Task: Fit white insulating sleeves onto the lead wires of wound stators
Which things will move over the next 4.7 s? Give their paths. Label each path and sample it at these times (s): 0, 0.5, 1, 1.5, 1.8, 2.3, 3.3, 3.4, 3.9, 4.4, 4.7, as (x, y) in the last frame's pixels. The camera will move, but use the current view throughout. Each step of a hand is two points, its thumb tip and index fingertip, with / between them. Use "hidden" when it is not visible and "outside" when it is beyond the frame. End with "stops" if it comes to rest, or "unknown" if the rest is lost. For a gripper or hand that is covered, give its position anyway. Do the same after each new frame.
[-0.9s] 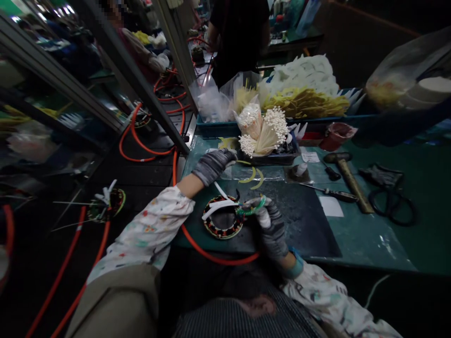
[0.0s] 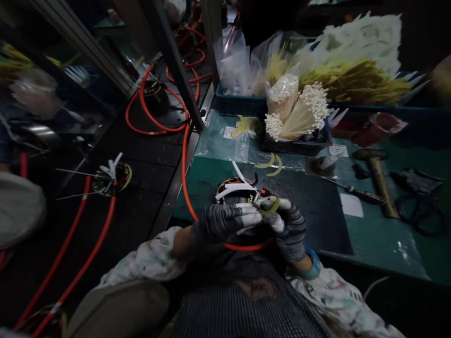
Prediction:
wound stator with orange cable and white sleeves: (236, 197) (233, 196) (237, 208) (237, 212) (247, 216) (249, 217) (268, 212) (269, 211) (248, 194) (242, 192) (242, 192)
left hand: (243, 219)/(257, 214) (240, 189)/(237, 183) (238, 215)/(229, 193) (230, 237)/(226, 193) (243, 239)/(237, 197) (244, 237)/(240, 198) (257, 228)/(271, 191) (256, 227)/(271, 191) (247, 214)/(250, 175) (244, 213)/(251, 203) (251, 212)/(250, 202)
right hand: (265, 210)/(266, 204) (225, 208)/(224, 198) (234, 227)/(225, 220) (243, 236)/(231, 231) (249, 221)/(277, 192) (252, 228)/(269, 197) (267, 225)/(259, 213) (267, 225)/(260, 212) (254, 209)/(246, 202) (295, 150)/(302, 139) (300, 133)/(307, 131)

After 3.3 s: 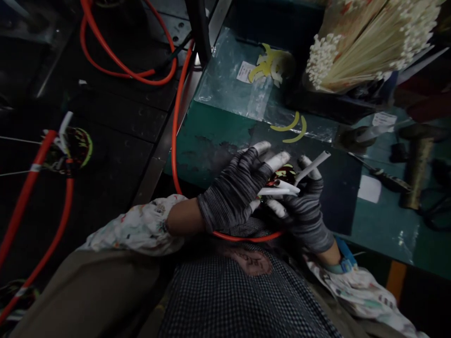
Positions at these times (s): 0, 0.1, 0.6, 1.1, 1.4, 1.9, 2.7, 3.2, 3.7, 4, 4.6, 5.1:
wound stator with orange cable and white sleeves: (278, 183) (280, 182) (257, 159) (250, 156) (249, 156) (249, 156) (251, 156) (251, 157) (246, 157) (245, 160) (250, 160) (243, 156)
white cable tie: hidden hidden hidden hidden hidden (276, 180) (267, 196) (262, 191) (258, 165) (259, 183) (259, 170) (258, 165)
left hand: (260, 199)/(294, 159) (259, 197)/(293, 159) (251, 182)/(266, 134) (248, 180)/(258, 170) (255, 180)/(257, 169) (256, 183)/(252, 170) (259, 181)/(253, 171) (255, 182)/(252, 171) (258, 181)/(254, 174) (257, 181)/(257, 173) (254, 180)/(252, 175) (255, 185)/(253, 174)
right hand: (270, 197)/(267, 183) (270, 196)/(267, 182) (260, 178)/(253, 168) (343, 105)/(360, 88) (356, 80)/(366, 80) (340, 167)/(339, 167) (296, 222)/(266, 215) (275, 210)/(261, 202) (256, 157)/(251, 159) (259, 167)/(253, 165) (255, 187)/(255, 184) (265, 140)/(258, 137)

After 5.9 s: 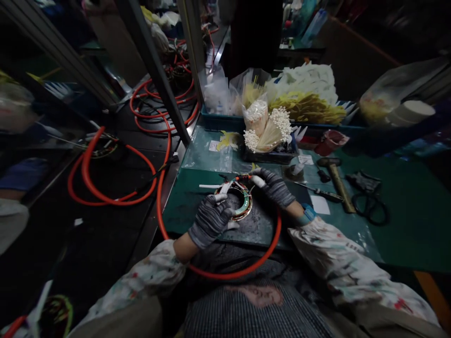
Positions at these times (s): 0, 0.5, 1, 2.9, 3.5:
white cable tie: hidden (253, 156) (253, 221) (246, 233) (241, 201)
right hand: (254, 177)/(249, 176) (252, 158)/(253, 155) (283, 211)/(281, 213) (262, 243)/(245, 249) (241, 202)/(233, 205)

